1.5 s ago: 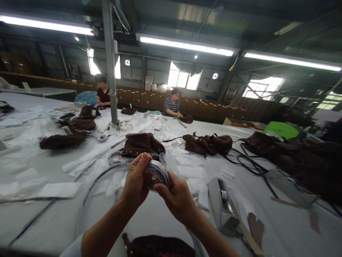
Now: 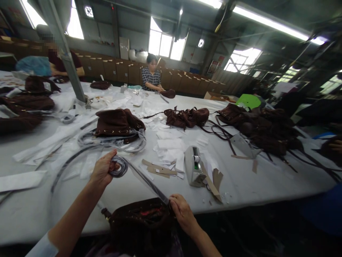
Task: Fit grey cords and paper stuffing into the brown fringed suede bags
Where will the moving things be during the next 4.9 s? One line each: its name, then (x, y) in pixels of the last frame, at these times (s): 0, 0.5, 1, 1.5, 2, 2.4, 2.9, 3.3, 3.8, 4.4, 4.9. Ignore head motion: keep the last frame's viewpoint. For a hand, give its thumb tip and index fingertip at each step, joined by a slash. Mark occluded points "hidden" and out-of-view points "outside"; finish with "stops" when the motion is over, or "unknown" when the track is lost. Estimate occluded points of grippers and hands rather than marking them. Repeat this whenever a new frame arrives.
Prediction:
grey plastic-wrapped cord: (118, 167) (115, 167) (117, 169) (111, 177) (135, 164) (136, 185) (147, 183) (137, 201) (140, 207) (136, 196) (133, 193)
left hand: (117, 149)/(113, 156) (114, 148)/(110, 155) (118, 147)/(118, 154) (108, 153)/(108, 160) (121, 151)/(125, 162) (139, 169)/(141, 169) (139, 163)/(144, 167) (139, 189)/(133, 197) (143, 199)/(136, 205) (135, 182)/(132, 193) (133, 183)/(129, 192)
right hand: (174, 200)/(168, 201) (164, 189)/(162, 183) (138, 161)/(139, 171) (139, 167)/(145, 173) unknown

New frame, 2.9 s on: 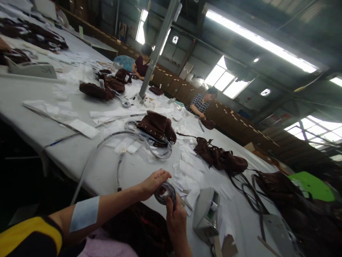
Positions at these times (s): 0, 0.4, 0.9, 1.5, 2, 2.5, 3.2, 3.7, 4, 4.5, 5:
grey plastic-wrapped cord: (165, 193) (149, 203) (148, 211) (147, 198) (149, 194) (151, 206) (149, 206) (150, 203) (149, 202) (156, 199) (161, 206)
brown cardboard strip: (171, 186) (171, 186) (171, 186) (171, 186) (171, 186) (171, 186) (166, 178) (169, 175) (189, 176) (153, 218) (146, 238)
left hand: (170, 172)/(169, 178) (157, 194)/(149, 197) (156, 206)/(147, 206) (154, 185)/(146, 192) (155, 185)/(147, 190) (153, 197)/(148, 205) (151, 196)/(144, 202) (152, 191)/(146, 199) (151, 189)/(145, 198) (158, 190)/(153, 197) (163, 202)/(158, 208)
right hand: (171, 197)/(169, 194) (157, 201)/(158, 203) (151, 207)/(154, 209) (175, 218)/(169, 210) (176, 214)/(173, 203) (153, 207)/(151, 200) (169, 180)/(168, 180) (170, 174)/(170, 171) (192, 171)/(188, 171) (158, 216)/(154, 225) (157, 201)/(152, 208)

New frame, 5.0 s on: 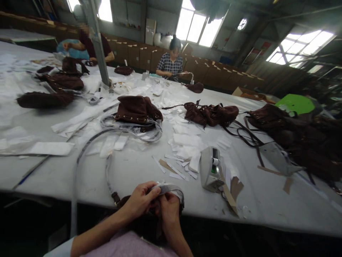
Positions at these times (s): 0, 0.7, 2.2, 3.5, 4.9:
grey plastic-wrapped cord: (163, 190) (155, 189) (157, 205) (157, 205) (167, 197)
brown cardboard strip: (159, 221) (153, 201) (158, 195) hidden hidden
white paper strip: (165, 188) (151, 184) (159, 208) (159, 205) (165, 193)
left hand: (161, 187)/(161, 193) (153, 187)/(154, 180) (159, 208)/(162, 208) (157, 207)/(156, 211) (167, 190)/(162, 196)
right hand: (158, 187)/(156, 194) (154, 193)/(153, 192) (162, 202)/(161, 206) (163, 198)/(161, 203) (167, 201)/(164, 205)

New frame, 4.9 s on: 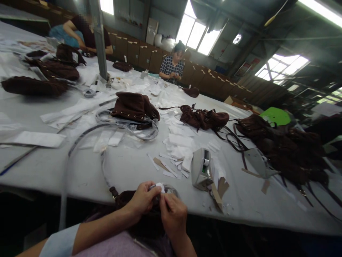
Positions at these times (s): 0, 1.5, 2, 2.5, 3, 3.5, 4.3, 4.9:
right hand: (162, 195)/(158, 199) (220, 185)/(217, 182) (212, 175)/(211, 178) unknown

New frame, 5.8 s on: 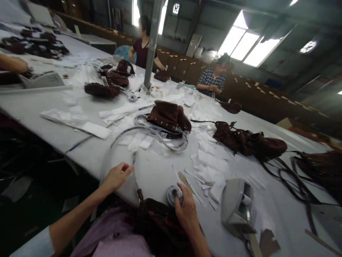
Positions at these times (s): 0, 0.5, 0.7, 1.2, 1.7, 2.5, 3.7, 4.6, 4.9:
grey plastic-wrapped cord: (174, 196) (172, 200) (173, 202) (177, 205) stops
grey plastic-wrapped cord: (134, 171) (167, 179) (182, 192) (177, 194) (169, 194) (167, 191) (170, 196) (170, 185) (182, 186)
white paper strip: (174, 193) hidden hidden hidden hidden hidden hidden (182, 208) (182, 208)
brown suede bag: (162, 225) (162, 225) (162, 225) (163, 231) (160, 233) (158, 235) (165, 236) (159, 229) (159, 229)
left hand: (136, 168)/(133, 170) (157, 196)/(162, 193) (158, 206)/(169, 200) (155, 206)/(157, 203) (156, 198)/(156, 195) (155, 194)/(153, 199) (155, 198)/(152, 206) (138, 186)/(135, 190) (165, 192)/(164, 192)
right hand: (179, 196)/(178, 184) (172, 189)/(168, 188) (170, 191)/(168, 194) (177, 188)/(179, 184) (164, 194)/(162, 199) (158, 203)/(156, 202) (173, 192)/(171, 198) (196, 173)/(192, 175) (204, 175)/(200, 177)

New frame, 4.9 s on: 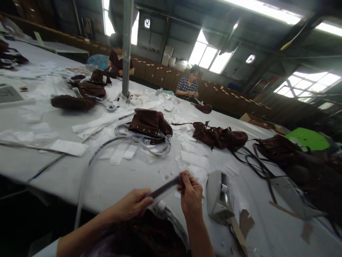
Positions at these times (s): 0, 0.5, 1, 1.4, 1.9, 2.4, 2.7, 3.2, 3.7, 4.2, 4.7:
grey plastic-wrapped cord: (165, 188) (176, 183) (173, 190) (166, 190) (164, 193) (163, 194) (163, 194) (162, 195) (158, 200) (159, 205) (160, 207)
left hand: (150, 198)/(150, 198) (173, 182)/(173, 191) (170, 194)/(164, 199) (159, 193)/(156, 198) (160, 190)/(154, 195) (162, 188)/(159, 191) (161, 193)/(162, 194) (162, 197)/(164, 195) (158, 200)/(157, 202) (159, 196)/(154, 210) (160, 204)/(155, 213)
right hand: (184, 173)/(181, 176) (185, 174)/(183, 177) (177, 191)/(176, 184) (167, 188)/(170, 184) (162, 192)/(164, 189) (159, 197)/(162, 192) (161, 197)/(163, 195) (161, 195)/(161, 198) (159, 206)/(165, 184) (156, 209)/(155, 198) (158, 210)/(155, 198)

